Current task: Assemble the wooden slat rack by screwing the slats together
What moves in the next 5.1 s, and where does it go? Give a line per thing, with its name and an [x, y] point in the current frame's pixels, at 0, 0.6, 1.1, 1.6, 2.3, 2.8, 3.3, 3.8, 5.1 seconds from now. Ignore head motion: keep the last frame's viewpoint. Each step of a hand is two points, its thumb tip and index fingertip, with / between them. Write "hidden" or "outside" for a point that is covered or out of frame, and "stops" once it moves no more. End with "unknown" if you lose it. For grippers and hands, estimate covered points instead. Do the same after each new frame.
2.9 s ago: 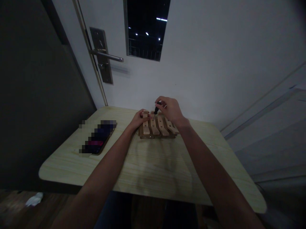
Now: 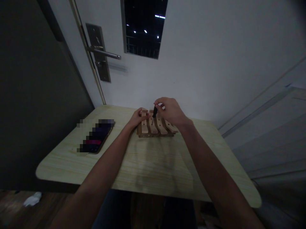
small black-handled screwdriver: [155, 112] [153, 111] [164, 109] [162, 109] [163, 110] [163, 112] [162, 112] [162, 113] [158, 112]
left hand: [151, 117]/[147, 113] [151, 117]/[147, 112] [151, 117]/[147, 113] [151, 117]/[147, 113] [150, 117]/[147, 111] [149, 115]/[145, 108] [147, 113]/[143, 106] stops
right hand: [157, 106]/[153, 106] [150, 108]/[154, 108] [163, 105]/[165, 104] [162, 106]/[160, 105] [164, 110]/[161, 107] [158, 110]/[163, 110] [159, 111]/[163, 112] [161, 109]/[162, 109] [154, 106]/[160, 109]

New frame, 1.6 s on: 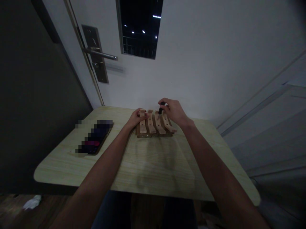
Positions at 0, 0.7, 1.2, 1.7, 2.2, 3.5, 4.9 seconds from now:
left hand: [149, 117]/[145, 114] [149, 117]/[145, 112] [148, 115]/[144, 108] [145, 113]/[141, 107] [145, 114]/[141, 108] stops
right hand: [161, 106]/[158, 106] [163, 110]/[159, 107] [156, 110]/[162, 110] [157, 111]/[161, 112] [159, 109]/[160, 109] [152, 107]/[158, 109] [158, 112]/[160, 109]

